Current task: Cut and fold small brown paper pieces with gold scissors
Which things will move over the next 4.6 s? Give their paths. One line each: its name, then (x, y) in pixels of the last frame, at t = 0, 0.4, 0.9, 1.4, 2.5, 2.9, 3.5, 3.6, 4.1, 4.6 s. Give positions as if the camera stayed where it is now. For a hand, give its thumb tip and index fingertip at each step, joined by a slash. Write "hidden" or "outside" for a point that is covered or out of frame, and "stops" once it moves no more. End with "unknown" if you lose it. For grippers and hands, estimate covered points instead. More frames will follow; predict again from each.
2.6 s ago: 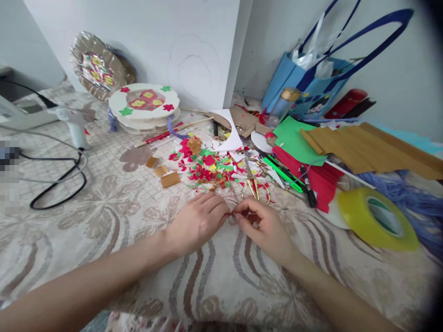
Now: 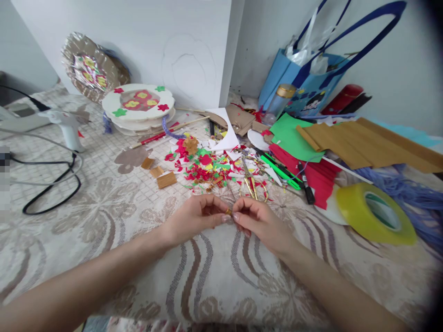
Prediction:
left hand: (230, 218)/(230, 214) (228, 215)/(225, 212) (228, 212)/(226, 209) (229, 214)/(229, 211) (230, 217)/(228, 215) (229, 214)/(233, 214) (227, 210)/(232, 210) (226, 209)/(231, 208) (225, 210)/(232, 208) (227, 213)/(233, 212)

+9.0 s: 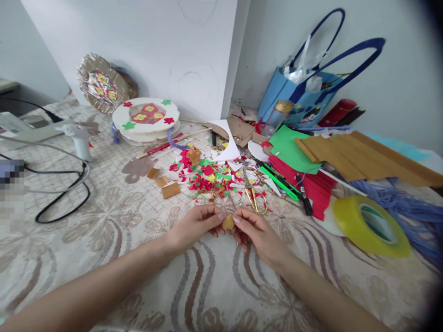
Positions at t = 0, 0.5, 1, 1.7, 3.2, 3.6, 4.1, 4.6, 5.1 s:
small brown paper flower cutout: (228, 222) (229, 217) (228, 219) (223, 221) (226, 219) (231, 212) (194, 155) stops
left hand: (228, 216)/(227, 226) (228, 215)/(225, 224) (229, 219)/(223, 226) (223, 206)/(220, 224) (224, 210)/(223, 224) (224, 209)/(223, 221) (224, 211)/(223, 225) stops
right hand: (233, 216)/(233, 228) (228, 221)/(232, 227) (228, 220)/(231, 229) (226, 223)/(229, 228) (232, 216)/(232, 226) (236, 208)/(236, 219) (202, 161)/(201, 164) (198, 163)/(196, 161) (201, 156)/(196, 157)

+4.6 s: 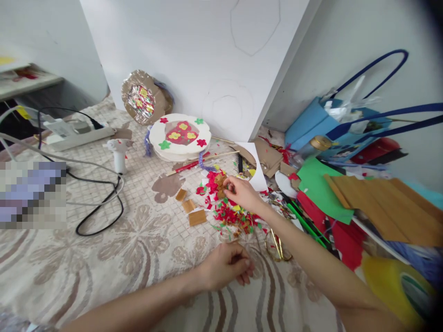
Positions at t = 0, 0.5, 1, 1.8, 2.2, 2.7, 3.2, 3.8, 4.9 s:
small brown paper rectangle: (188, 206) (188, 206) (188, 206) (188, 206) (188, 205) (255, 217) (257, 254) (257, 254) (259, 266)
left hand: (256, 262)/(253, 273) (257, 263)/(251, 274) (258, 262)/(252, 273) (257, 264)/(252, 273) (258, 267)/(252, 274) (261, 269)/(254, 269) (260, 266)/(254, 266) (261, 267)/(256, 262) (264, 279)/(256, 271)
right hand: (227, 192)/(225, 188) (231, 186)/(225, 185) (231, 183)/(226, 183) (218, 194)/(215, 195) (192, 204)/(188, 198) (267, 231)/(258, 223) (275, 274)/(264, 266) (275, 271)/(262, 258) (276, 279)/(267, 282)

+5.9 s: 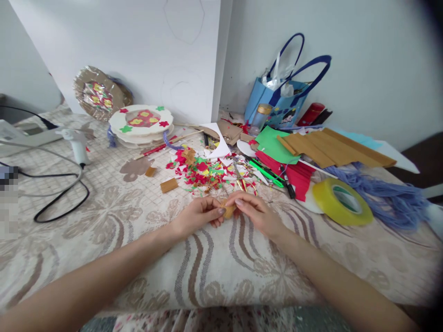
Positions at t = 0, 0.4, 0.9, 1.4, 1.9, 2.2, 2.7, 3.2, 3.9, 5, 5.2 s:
small brown paper rectangle: (228, 209) (225, 204) (224, 200) (224, 203) (226, 207) (225, 207) (225, 209) (226, 211) stops
left hand: (227, 211)/(223, 216) (223, 202)/(219, 206) (223, 204)/(219, 207) (224, 206)/(221, 208) (224, 206)/(219, 208) (225, 211)/(222, 211) (226, 209)/(223, 214) (228, 216)/(224, 219) (227, 215)/(223, 213) (228, 215)/(224, 218) (229, 216)/(225, 219)
right hand: (237, 202)/(228, 208) (241, 196)/(229, 203) (240, 198)/(227, 204) (235, 204)/(224, 203) (234, 212)/(225, 208) (231, 213)/(228, 214) stops

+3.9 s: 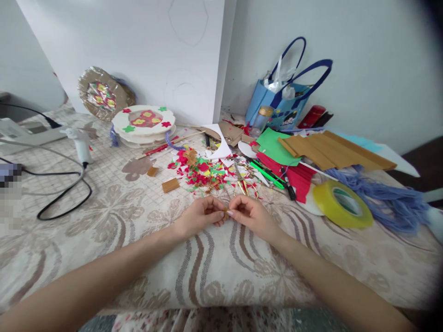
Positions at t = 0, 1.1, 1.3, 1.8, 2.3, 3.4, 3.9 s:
right hand: (229, 213)/(233, 213) (231, 210)/(235, 213) (231, 210)/(236, 214) (230, 210)/(233, 212) (229, 209)/(232, 212) (227, 213)/(226, 206) (229, 210)/(234, 212)

